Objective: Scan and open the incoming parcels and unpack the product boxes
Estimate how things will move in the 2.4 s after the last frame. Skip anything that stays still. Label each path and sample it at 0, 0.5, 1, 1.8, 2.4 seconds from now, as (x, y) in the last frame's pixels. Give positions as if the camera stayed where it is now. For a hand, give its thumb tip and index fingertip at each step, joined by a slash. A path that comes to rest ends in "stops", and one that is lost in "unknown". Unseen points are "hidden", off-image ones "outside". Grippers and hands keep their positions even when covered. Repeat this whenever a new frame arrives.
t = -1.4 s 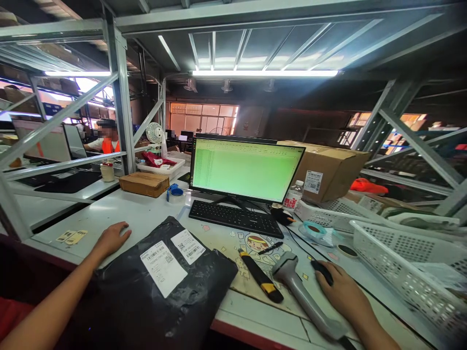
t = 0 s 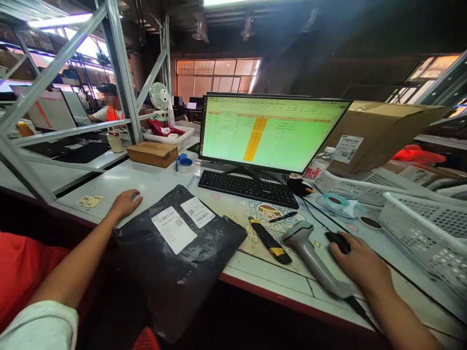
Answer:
left hand: (141, 198)/(138, 193) (141, 197)/(139, 194) (142, 198)/(139, 194) (143, 198)/(139, 195) (255, 196)/(255, 185)

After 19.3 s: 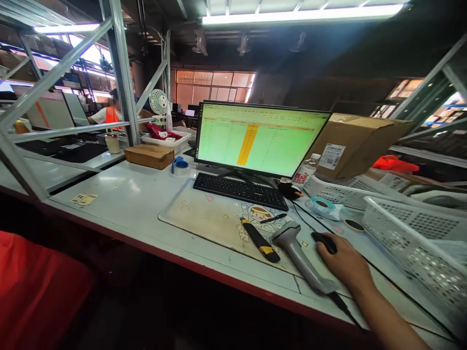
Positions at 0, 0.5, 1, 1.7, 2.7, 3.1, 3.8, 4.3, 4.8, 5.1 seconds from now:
small white parcel: hidden hidden (200, 211) (203, 210) (188, 212) (187, 210) (169, 186) (207, 223) (208, 229) (207, 230)
gray barcode scanner: (299, 258) (299, 258) (299, 258) (290, 244) (299, 254) (285, 246) (290, 237) (297, 236) (296, 231) (296, 231)
black and yellow utility knife: (260, 241) (260, 241) (260, 241) (260, 241) (260, 241) (260, 241) (260, 241) (260, 241) (255, 230) (206, 209)
right hand: (319, 240)/(320, 234) (319, 238)/(319, 233) (328, 240)/(328, 233) (288, 250)/(295, 245) (288, 236)/(304, 233) (262, 200)/(264, 197) (275, 220)/(282, 210) (292, 239)/(306, 223) (252, 229)/(248, 219) (208, 206)/(202, 206)

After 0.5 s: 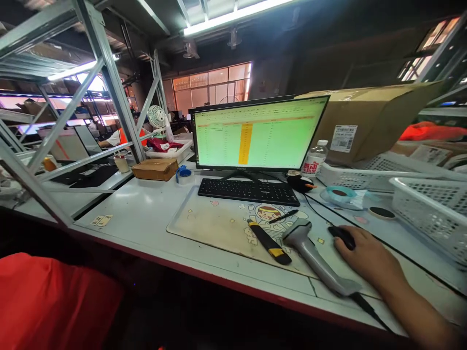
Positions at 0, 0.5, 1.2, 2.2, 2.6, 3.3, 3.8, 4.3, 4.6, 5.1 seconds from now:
small white parcel: hidden (198, 225) (207, 221) (193, 224) (192, 223) (169, 203) (211, 234) (215, 239) stops
gray barcode scanner: (314, 259) (314, 259) (304, 246) (316, 256) (300, 248) (301, 239) (309, 237) (304, 233) stops
black and yellow utility knife: (269, 243) (269, 243) (269, 243) (269, 243) (269, 243) (269, 243) (269, 243) (262, 235) (209, 220) (292, 250)
black computer mouse: (344, 238) (351, 240) (349, 247) stops
right hand: (336, 236)/(338, 230) (346, 238)/(346, 229) (301, 254)/(309, 246) (298, 238)/(317, 233) (268, 202)/(271, 198) (280, 223)/(288, 211) (304, 241)/(318, 222) (257, 235)/(254, 224) (210, 217)/(205, 217) (295, 255)/(285, 243)

